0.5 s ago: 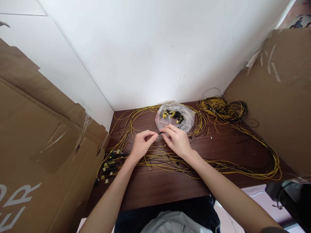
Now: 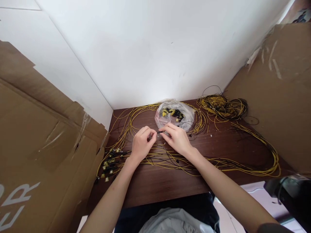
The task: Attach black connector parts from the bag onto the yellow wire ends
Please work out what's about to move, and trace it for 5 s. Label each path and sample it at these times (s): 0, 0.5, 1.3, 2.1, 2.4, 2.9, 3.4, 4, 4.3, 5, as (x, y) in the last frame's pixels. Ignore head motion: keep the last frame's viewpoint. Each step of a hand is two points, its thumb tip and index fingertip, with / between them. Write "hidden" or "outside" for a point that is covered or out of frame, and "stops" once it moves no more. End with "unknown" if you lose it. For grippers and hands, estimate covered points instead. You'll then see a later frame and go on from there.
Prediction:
left hand: (155, 134)/(156, 137) (152, 132)/(153, 134) (151, 130)/(150, 123) (156, 134)/(157, 132) (153, 132)/(154, 130) (152, 132)/(154, 131) (152, 132)/(155, 130) (148, 133)/(150, 128) (145, 131)/(147, 126) (148, 126)/(150, 125)
right hand: (162, 134)/(159, 132) (163, 133)/(161, 131) (164, 131)/(163, 133) (162, 134)/(161, 133) (166, 130)/(164, 130) (166, 130)/(164, 130) (167, 128)/(165, 128) (173, 126)/(167, 125) (172, 133)/(164, 136) (168, 130)/(161, 128)

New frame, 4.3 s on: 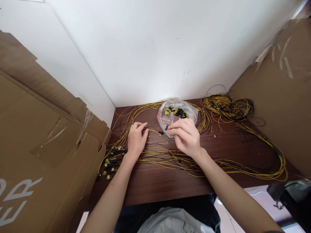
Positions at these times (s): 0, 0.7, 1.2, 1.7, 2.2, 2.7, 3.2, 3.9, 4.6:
small black connector sleeve: (161, 133) (165, 127) (166, 127) (167, 126) (169, 126) (169, 125) (170, 124) (168, 127) (157, 130)
thin yellow and black wire: (154, 131) (157, 127) (158, 127) (157, 125) (155, 123) (154, 125) (153, 123) (153, 126) (162, 130)
left hand: (147, 129)/(149, 124) (150, 125)/(153, 123) (150, 125)/(152, 122) (148, 124)/(150, 123) (143, 121)/(144, 120) (139, 120)/(139, 119) (135, 119)/(136, 119) (141, 125)/(141, 114) (155, 131)/(159, 129)
right hand: (175, 132)/(167, 135) (171, 129)/(163, 127) (167, 130)/(165, 127) (168, 129)/(167, 127) (169, 127)/(168, 126) (170, 127)/(169, 126) (171, 126)/(170, 125) (169, 130)/(167, 128) (168, 130)/(167, 128)

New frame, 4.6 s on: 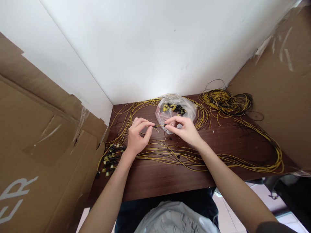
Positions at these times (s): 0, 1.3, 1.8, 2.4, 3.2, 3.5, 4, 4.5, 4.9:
small black connector sleeve: (155, 126) (148, 125) hidden hidden hidden hidden (155, 124) (162, 129) (163, 128)
thin yellow and black wire: (159, 126) (157, 121) (156, 117) (155, 118) (156, 117) (156, 116) (156, 123) (159, 128) (160, 128)
left hand: (153, 127)/(156, 126) (153, 126)/(150, 125) (148, 122)/(145, 121) (146, 122)/(144, 121) (151, 124)/(148, 121) (151, 125)/(150, 121) (152, 126)/(152, 122) (158, 131)/(159, 120) (157, 131)/(161, 128)
right hand: (165, 127)/(164, 124) (174, 119)/(172, 118) (183, 107)/(173, 119) (182, 116)/(182, 119) (186, 110)/(185, 111) (187, 111)/(186, 108) (192, 110)/(192, 103) (163, 131)/(161, 125) (165, 129)/(164, 129)

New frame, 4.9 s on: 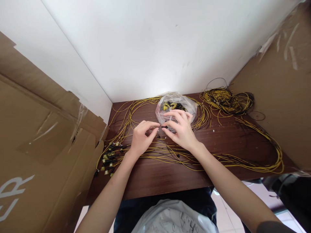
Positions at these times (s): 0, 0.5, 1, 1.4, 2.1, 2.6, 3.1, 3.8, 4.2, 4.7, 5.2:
small black connector sleeve: (163, 127) (164, 128) (164, 127) (164, 129) (165, 128) (168, 124) (167, 126) (168, 124) stops
thin yellow and black wire: (160, 126) (159, 127) (160, 127) (160, 128) (159, 127) (159, 124) (159, 126) (157, 124) (155, 123) (152, 123) (152, 124)
left hand: (158, 129)/(161, 126) (155, 129)/(157, 132) (156, 129)/(158, 129) (155, 129)/(157, 131) (156, 128)/(156, 130) (151, 126)/(152, 126) (153, 127)/(153, 129) (148, 124)/(148, 126) (144, 122)/(145, 124) (136, 119)/(137, 120) (137, 120)/(134, 111)
right hand: (165, 128)/(164, 127) (164, 128)/(164, 128) (165, 128)/(165, 128) (164, 129)/(164, 129) (164, 129)/(165, 128) (169, 125)/(169, 125) (167, 126)/(167, 127) (169, 125)/(169, 125) stops

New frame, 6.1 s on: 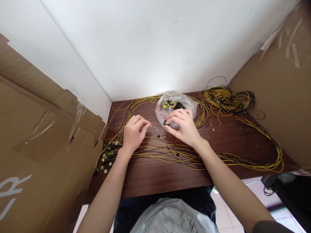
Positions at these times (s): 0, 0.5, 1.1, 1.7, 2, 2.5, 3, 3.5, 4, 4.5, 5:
small black connector sleeve: (166, 124) (168, 122) (168, 121) (168, 121) (168, 123) (164, 127) (167, 125) (169, 121) (171, 120) (173, 119) (175, 119)
thin yellow and black wire: (156, 124) (154, 122) (150, 122) (148, 121) (150, 121) (158, 126) (156, 124) (151, 121) (150, 120) stops
left hand: (150, 124)/(149, 126) (142, 121)/(142, 123) (133, 119)/(133, 121) (124, 118)/(124, 120) (139, 121)/(133, 108) (161, 129)/(160, 127) (149, 122)/(149, 126) (138, 118)/(139, 122) (133, 116)/(133, 120) (130, 116)/(130, 119) (123, 116)/(123, 119)
right hand: (166, 126)/(167, 125) (169, 124)/(169, 123) (170, 122)/(170, 123) (171, 122)/(170, 123) (169, 124)/(169, 124) (164, 128)/(164, 128) (167, 126)/(167, 125) (171, 122)/(171, 122) (172, 121)/(172, 121) (174, 121)/(173, 120) (176, 120)/(175, 119)

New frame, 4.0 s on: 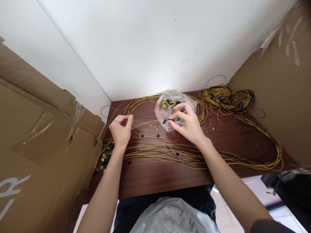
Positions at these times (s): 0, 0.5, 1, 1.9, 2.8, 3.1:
small black connector sleeve: (170, 119) (172, 119) (175, 118) (174, 117) (159, 124) (160, 124)
thin yellow and black wire: (150, 119) (149, 118) (148, 118) (150, 118) (156, 124) (157, 125)
left hand: (133, 116)/(133, 119) (129, 115)/(129, 118) (122, 115)/(123, 118) (126, 118)/(110, 107) (155, 127)/(156, 126) (156, 127)/(156, 122)
right hand: (172, 121)/(171, 120) (173, 121)/(172, 120) (175, 119)/(175, 118) (174, 119)/(174, 119) (164, 125)/(164, 120) (166, 123)/(166, 120)

